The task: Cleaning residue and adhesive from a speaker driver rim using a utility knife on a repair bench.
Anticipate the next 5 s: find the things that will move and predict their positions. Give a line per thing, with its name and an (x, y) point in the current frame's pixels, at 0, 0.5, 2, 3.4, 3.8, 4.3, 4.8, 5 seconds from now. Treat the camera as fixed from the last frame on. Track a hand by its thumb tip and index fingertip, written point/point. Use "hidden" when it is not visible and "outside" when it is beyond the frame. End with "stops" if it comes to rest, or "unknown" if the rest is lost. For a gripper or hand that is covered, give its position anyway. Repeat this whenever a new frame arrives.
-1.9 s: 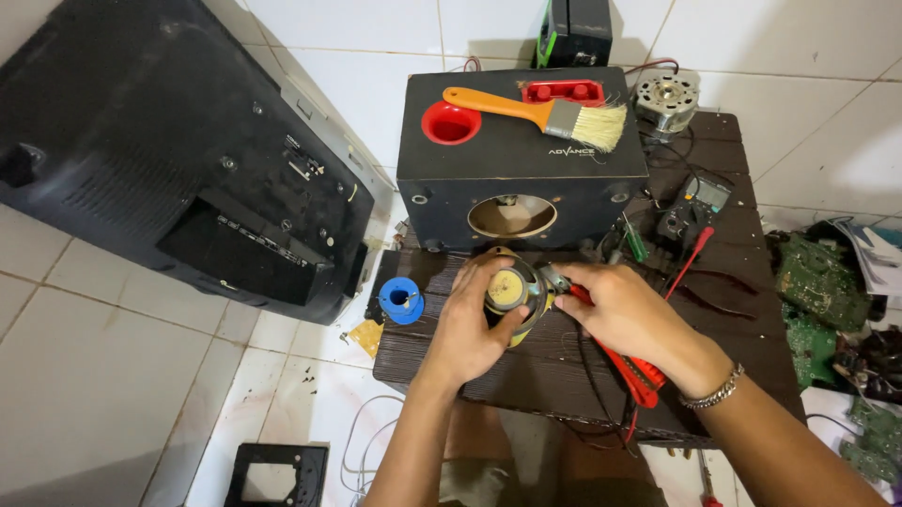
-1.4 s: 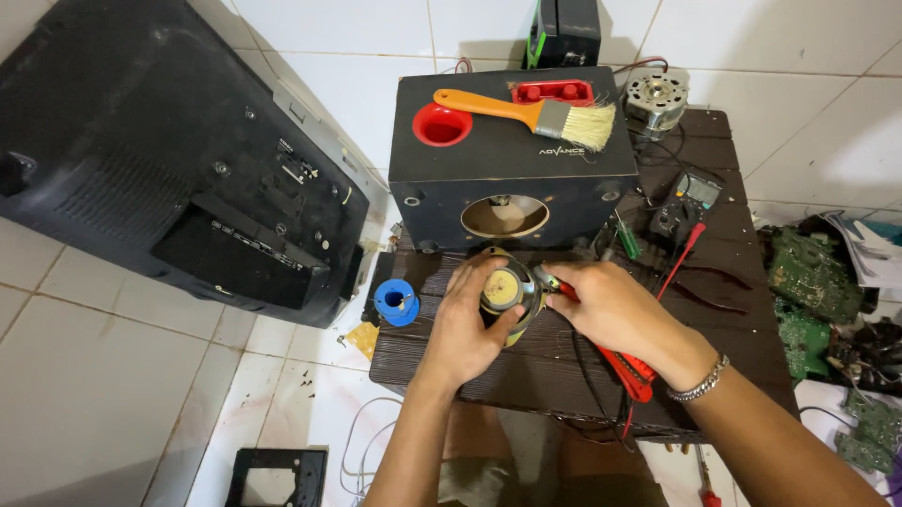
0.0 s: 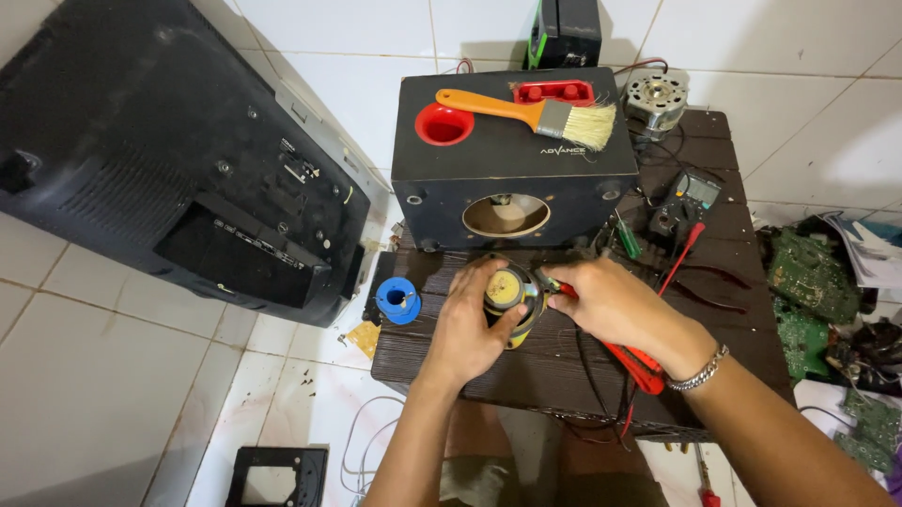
small metal speaker driver: (510, 296) (509, 296) (509, 302) (508, 302) (503, 297) (533, 109) outside outside
red utility knife: (605, 330) (607, 338) (588, 382) (581, 397) (623, 360) (685, 145) (768, 25) (784, 23)
left hand: (521, 313)/(504, 266) (522, 311)/(504, 265) (523, 310)/(495, 267) (522, 309)/(489, 269) (522, 309)/(484, 265) (576, 144)/(494, 97) outside outside
right hand: (551, 298)/(555, 303) (556, 303)/(559, 310) (558, 327)/(551, 307) (551, 342)/(550, 316) (600, 319)/(593, 285) (657, 127)/(647, 108) outside outside

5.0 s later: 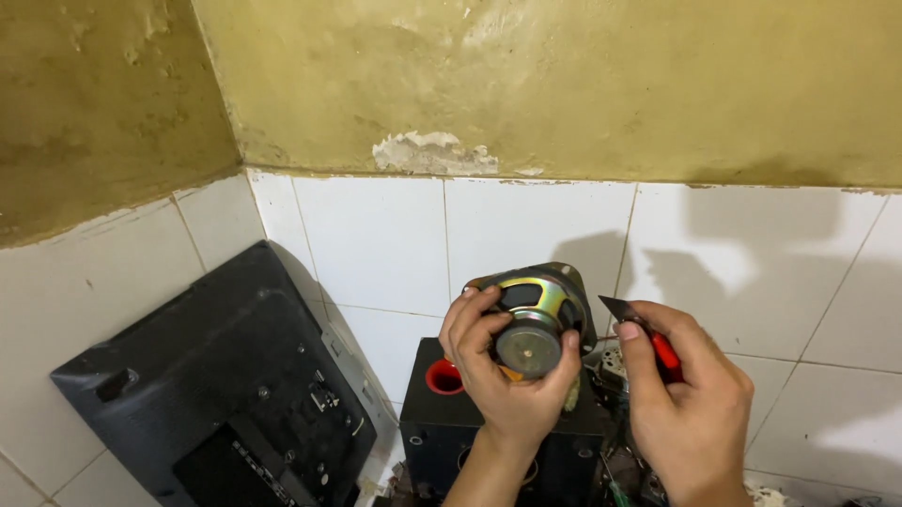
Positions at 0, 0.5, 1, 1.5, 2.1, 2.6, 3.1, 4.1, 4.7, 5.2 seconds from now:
small metal speaker driver: (531, 324) (531, 329) (538, 328) (540, 329) (538, 328) (544, 330) (548, 332) (552, 336) (573, 344) (572, 344)
red utility knife: (662, 353) (667, 356) (656, 350) (652, 353) (653, 359) (653, 359) (655, 359) (657, 362) (672, 364) (685, 361)
left hand: (568, 334)/(507, 319) (569, 338)/(507, 323) (573, 337)/(515, 319) (575, 335)/(518, 316) (570, 332)/(515, 312) (578, 335)/(521, 315) (581, 337)/(527, 317) (588, 342)/(531, 324) (607, 362)/(557, 344) (609, 363)/(556, 343)
right hand: (630, 331)/(633, 311) (634, 328)/(637, 309) (621, 328)/(620, 312) (620, 335)/(616, 321) (617, 333)/(612, 335) (619, 332)/(612, 335) (624, 330)/(618, 331) (624, 331)/(617, 338) (629, 330)/(627, 353) (642, 326)/(635, 350)

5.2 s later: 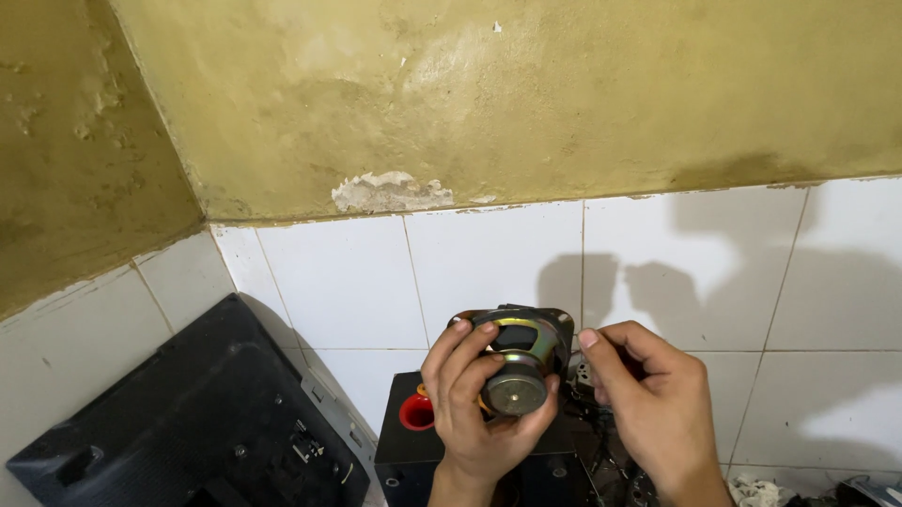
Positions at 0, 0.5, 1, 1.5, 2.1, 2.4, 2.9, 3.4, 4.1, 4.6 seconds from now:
small metal speaker driver: (517, 363) (521, 362) (494, 360) (502, 360) (515, 361) (517, 361) (517, 361) (514, 360) (526, 367) (516, 362)
left hand: (555, 377)/(501, 365) (557, 375)/(505, 360) (519, 368)/(466, 336) (538, 369)/(482, 345) (552, 371)/(496, 352) (554, 370)/(501, 350) (552, 369)/(499, 349) (552, 367)/(498, 347) (563, 374)/(511, 354) (553, 371)/(496, 356)
right hand: (587, 337)/(585, 361) (598, 339)/(590, 355) (603, 333)/(610, 357) (595, 352)/(591, 348) (592, 349)/(588, 340) stops

